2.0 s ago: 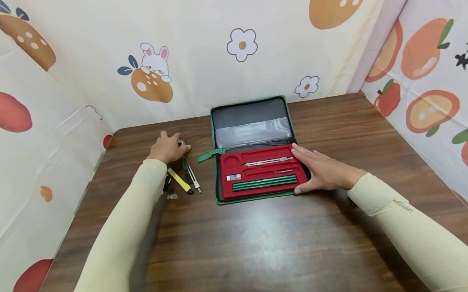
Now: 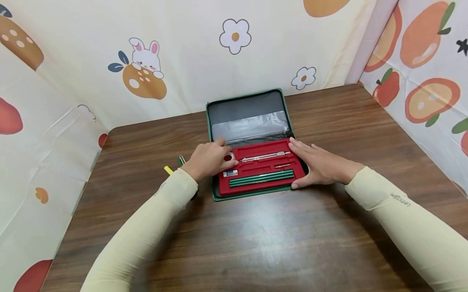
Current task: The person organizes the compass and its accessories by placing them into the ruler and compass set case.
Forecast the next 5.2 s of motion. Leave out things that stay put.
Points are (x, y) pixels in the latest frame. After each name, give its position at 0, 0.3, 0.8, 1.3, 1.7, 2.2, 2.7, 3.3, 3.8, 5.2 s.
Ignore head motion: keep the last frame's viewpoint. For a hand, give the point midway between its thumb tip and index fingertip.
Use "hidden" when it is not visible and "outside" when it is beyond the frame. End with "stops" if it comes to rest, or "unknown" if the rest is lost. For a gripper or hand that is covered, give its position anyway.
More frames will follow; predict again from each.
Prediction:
yellow utility knife: (169, 170) (169, 170) (169, 170) (169, 170) (169, 170) (169, 170) (171, 185) (171, 183) (173, 183) (266, 146)
left hand: (233, 160) (232, 160) (232, 158) (232, 157) (227, 158) (200, 162) (182, 169) (176, 184) (176, 185) (263, 150)

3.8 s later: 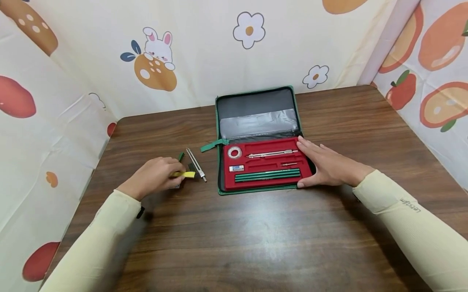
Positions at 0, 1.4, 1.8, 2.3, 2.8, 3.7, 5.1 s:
yellow utility knife: (184, 174) (282, 142) (293, 143) (305, 142) (311, 139) (291, 140) (291, 140)
left hand: (183, 178) (271, 147) (280, 147) (284, 149) (287, 145) (268, 142) (195, 171)

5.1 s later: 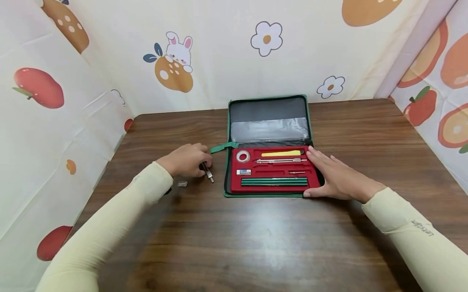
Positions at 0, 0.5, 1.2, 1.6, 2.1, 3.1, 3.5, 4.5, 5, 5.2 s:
silver metal compass: (207, 171) (214, 165) (249, 150) (290, 158) (299, 159) (301, 163) (301, 163) (283, 164) stops
left hand: (205, 171) (209, 166) (244, 154) (283, 161) (295, 162) (299, 163) (298, 165) (258, 156) (210, 158) (199, 164)

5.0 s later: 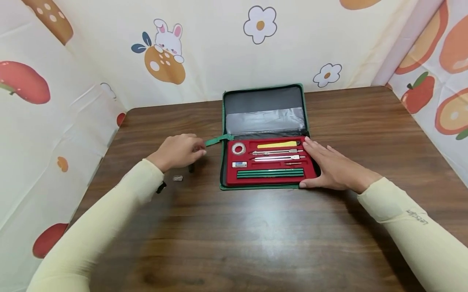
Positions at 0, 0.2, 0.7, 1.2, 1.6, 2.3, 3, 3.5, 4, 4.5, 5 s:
small dark lead case: (192, 168) (192, 166) (192, 162) (227, 158) (253, 155) (266, 161) (272, 164) (277, 163) (273, 164) stops
left hand: (205, 152) (194, 159) (193, 163) (227, 156) (253, 159) (268, 165) (273, 165) (282, 160) (255, 155) (197, 147) (175, 153)

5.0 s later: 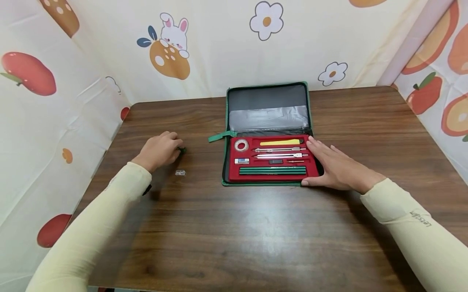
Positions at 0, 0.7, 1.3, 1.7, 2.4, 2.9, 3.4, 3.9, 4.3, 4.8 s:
small green tube: (182, 150) (194, 151) (217, 149) (241, 151) (263, 157) (266, 160) (265, 161) (261, 162) stops
left hand: (179, 149) (191, 153) (218, 152) (241, 156) (264, 162) (267, 162) (265, 163) (227, 159) (201, 164) (182, 175)

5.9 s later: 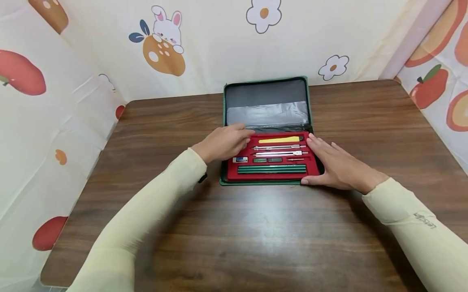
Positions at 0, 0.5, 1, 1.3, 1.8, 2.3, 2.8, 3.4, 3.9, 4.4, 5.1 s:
left hand: (252, 140) (261, 142) (262, 140) (262, 139) (259, 142) (257, 140) (232, 106) (226, 89) (220, 82) (216, 77) (214, 100)

